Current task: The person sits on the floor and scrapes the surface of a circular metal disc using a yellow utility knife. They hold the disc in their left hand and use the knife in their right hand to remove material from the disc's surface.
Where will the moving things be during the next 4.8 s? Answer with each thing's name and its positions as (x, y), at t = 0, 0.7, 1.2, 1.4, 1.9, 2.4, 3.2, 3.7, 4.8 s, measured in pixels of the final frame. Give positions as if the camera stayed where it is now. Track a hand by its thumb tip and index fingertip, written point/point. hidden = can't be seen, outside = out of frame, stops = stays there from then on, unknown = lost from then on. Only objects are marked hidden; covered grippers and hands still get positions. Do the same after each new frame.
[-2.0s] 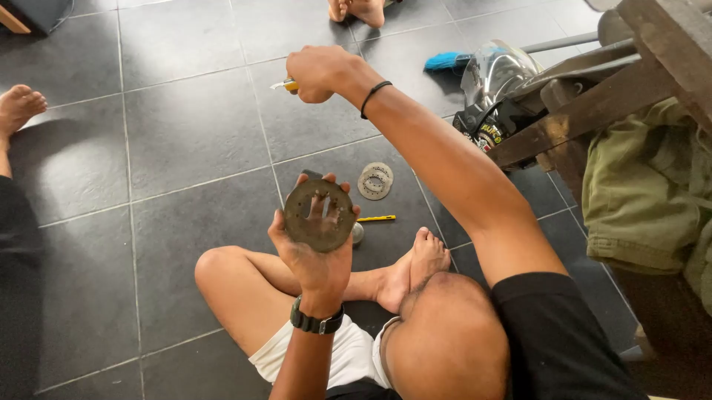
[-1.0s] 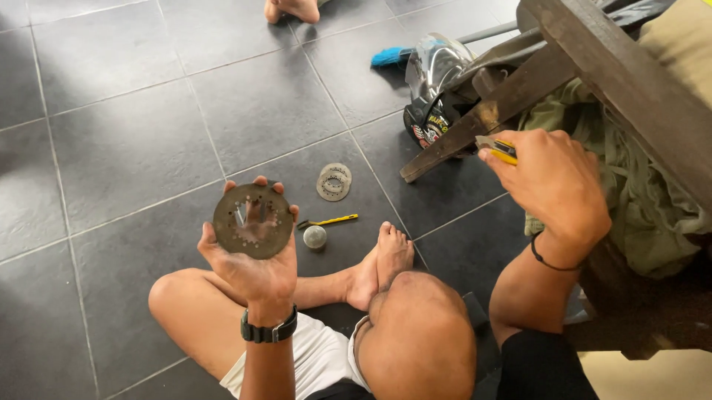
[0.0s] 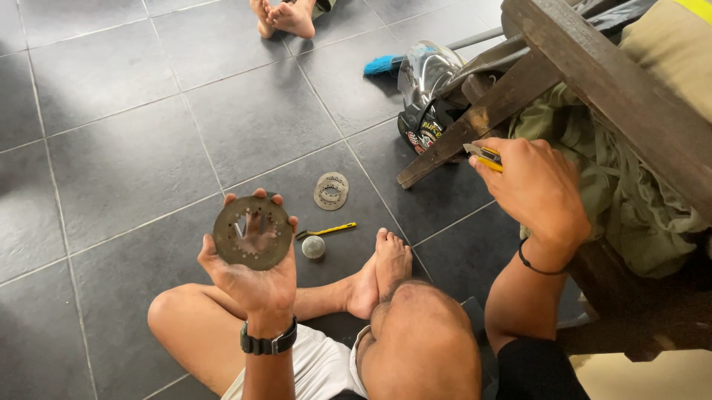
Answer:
dark metal disc with toothed center hole: (253, 232) (275, 217) (291, 211) (297, 205) (305, 197) (302, 201) (297, 196) (292, 202) (305, 201)
yellow utility knife: (486, 157) (440, 107) (363, 141) (341, 155) (330, 172) (320, 183) (324, 173) (305, 173) (320, 176)
left hand: (210, 233)/(233, 202) (232, 220)/(256, 185) (252, 208)/(276, 178) (259, 201)/(284, 170) (267, 191)/(293, 164) (265, 195)/(290, 177) (255, 190)/(284, 158) (258, 197)/(284, 177) (269, 197)/(293, 178)
right hand: (475, 162)/(477, 147) (434, 114)/(434, 107) (350, 146)/(354, 152) (326, 156)/(326, 153) (309, 178)/(325, 170) (300, 191)/(318, 180) (297, 182)/(313, 168) (279, 179)/(300, 170) (296, 180)/(317, 174)

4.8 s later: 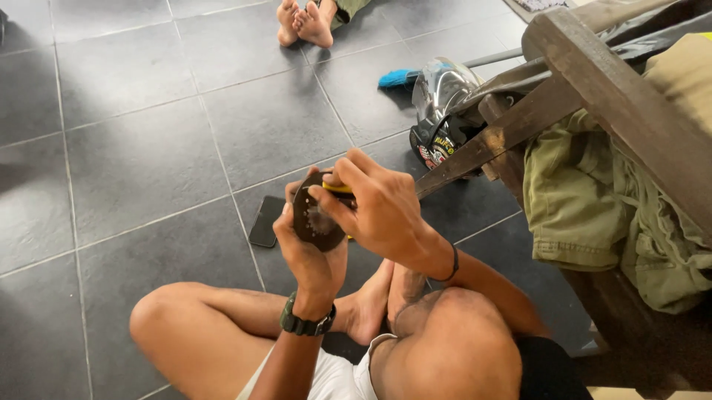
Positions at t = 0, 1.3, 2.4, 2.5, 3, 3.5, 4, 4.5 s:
dark metal disc with toothed center hole: (319, 212) (337, 206) (364, 217) (365, 216) (368, 221) (358, 231) (353, 236) (352, 235)
yellow utility knife: (337, 189) (351, 171) (382, 196) (374, 202) (374, 212) (365, 216) stops
left hand: (284, 206)/(309, 188) (293, 208)/(321, 183) (327, 225)/(350, 174) (325, 227)/(351, 177) (330, 225)/(359, 177) (321, 238)/(349, 196) (313, 247)/(338, 204) (309, 247)/(338, 196)
right hand: (313, 191)/(335, 187) (326, 181)/(348, 168) (352, 205)/(386, 191) (353, 213)/(388, 201) (352, 216)/(392, 210) (345, 220)/(380, 214) (346, 222)/(375, 210) (344, 229)/(372, 214)

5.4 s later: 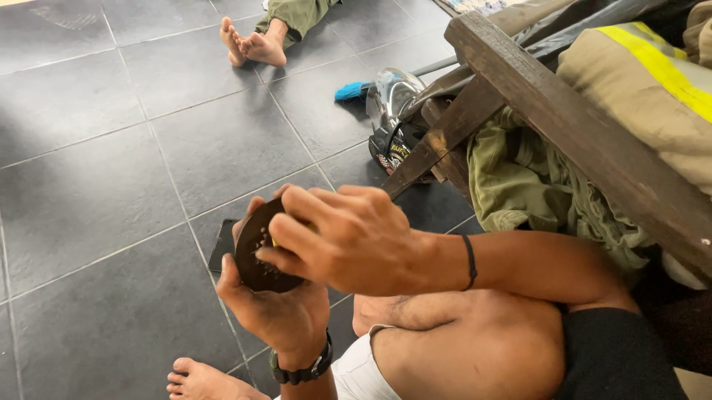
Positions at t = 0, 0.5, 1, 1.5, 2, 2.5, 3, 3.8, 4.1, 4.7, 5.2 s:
yellow utility knife: (275, 241) (276, 234) (284, 217) (281, 234) (275, 235) (278, 229) (284, 225) (270, 252) (279, 227) (272, 248) (279, 237)
left hand: (224, 260)/(257, 207) (229, 252)/(259, 203) (231, 250)/(258, 207) (231, 250)/(261, 205) (225, 251)/(254, 207) (227, 250)/(258, 207) (231, 253)/(262, 211) (228, 253)/(259, 215) (230, 254)/(250, 221) (230, 259)/(250, 228) (231, 250)/(264, 208)
right hand: (255, 246)/(295, 237) (257, 244)/(288, 228) (264, 221)/(297, 211) (261, 243)/(294, 227) (254, 240)/(287, 228) (256, 238)/(290, 224) (264, 229)/(297, 218) (253, 256)/(291, 247) (261, 238)/(289, 216) (258, 255)/(290, 241) (258, 243)/(290, 228)

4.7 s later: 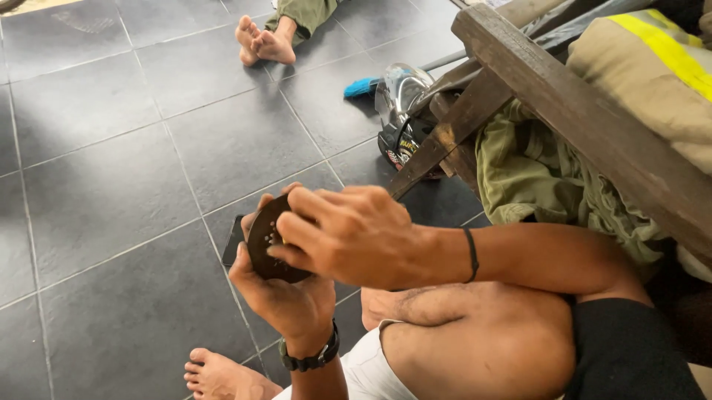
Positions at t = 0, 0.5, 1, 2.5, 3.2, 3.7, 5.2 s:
dark metal disc with toothed center hole: (281, 238) (285, 237) (293, 233) (304, 236) (300, 235) (292, 235) (302, 236)
yellow utility knife: (281, 239) (288, 229) (299, 203) (301, 208) (298, 207) (289, 230) (306, 209)
left hand: (242, 250)/(260, 220) (243, 241)/(273, 201) (251, 236)/(279, 196) (270, 236)/(293, 195) (266, 233)/(290, 192) (258, 240)/(282, 197) (268, 235)/(293, 196)
right hand: (267, 245)/(299, 233) (268, 234)/(298, 220) (274, 210)/(310, 198) (278, 221)/(317, 208) (274, 215)/(316, 206) (266, 243)/(301, 227) (282, 215)/(321, 207)

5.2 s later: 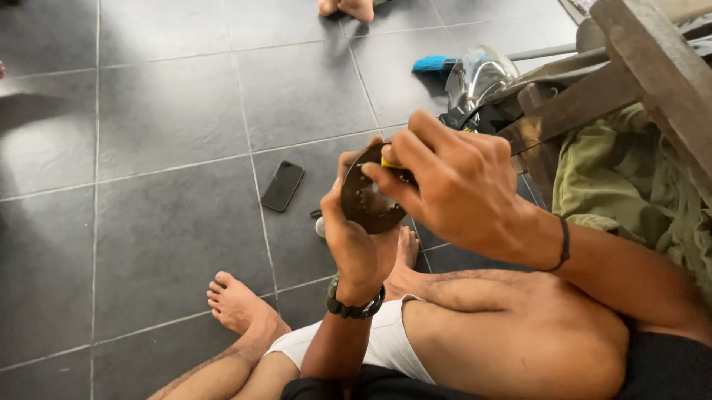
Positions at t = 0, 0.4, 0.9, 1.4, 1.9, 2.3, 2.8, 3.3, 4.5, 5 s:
dark metal disc with toothed center hole: (375, 189) (371, 189) (373, 190) (373, 190) (387, 187) (366, 176) (338, 167) (325, 169) (315, 165) (315, 168)
yellow utility knife: (390, 162) (385, 160) (386, 161) (376, 187) (451, 92) (412, 83) (401, 123) (405, 135) (373, 185) (381, 170)
left hand: (344, 179)/(376, 147) (339, 179)/(371, 147) (341, 179)/(371, 148) (344, 180)/(375, 150) (341, 166)/(385, 126) (337, 155)/(364, 126) (291, 162)/(328, 112) (272, 162)/(316, 117) (269, 163)/(299, 123) (272, 167)/(300, 127)
right hand: (366, 162)/(405, 163) (359, 169)/(399, 164) (360, 162)/(401, 164) (352, 196)/(389, 189) (428, 74)/(446, 83) (403, 80)/(397, 88) (396, 132)/(376, 110) (391, 145)/(385, 121) (361, 192)/(382, 189) (368, 175)/(387, 172)

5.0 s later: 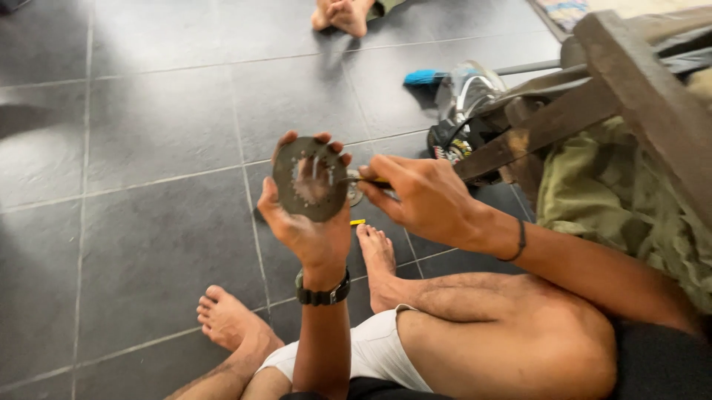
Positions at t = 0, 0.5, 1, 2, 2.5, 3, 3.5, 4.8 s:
dark metal disc with toothed center hole: (310, 179) (311, 182) (314, 180) (314, 184) (312, 187) (309, 186) (287, 184) (351, 169)
yellow utility knife: (375, 181) (366, 186) (361, 204) (366, 192) (365, 202) (355, 210) (384, 155) (388, 142)
left hand: (268, 178)/(296, 139) (270, 183)/(295, 141) (271, 183)/(297, 143) (270, 188)/(295, 146) (268, 194)/(290, 149) (265, 194)/(289, 149) (240, 193)/(261, 148) (296, 157)/(346, 121)
right hand: (363, 186)/(381, 183) (362, 186)/(372, 185) (353, 209)/(367, 203) (358, 194)/(375, 189) (357, 199)/(373, 198) (352, 216)/(370, 209) (381, 160)/(351, 128) (362, 162)/(367, 130)

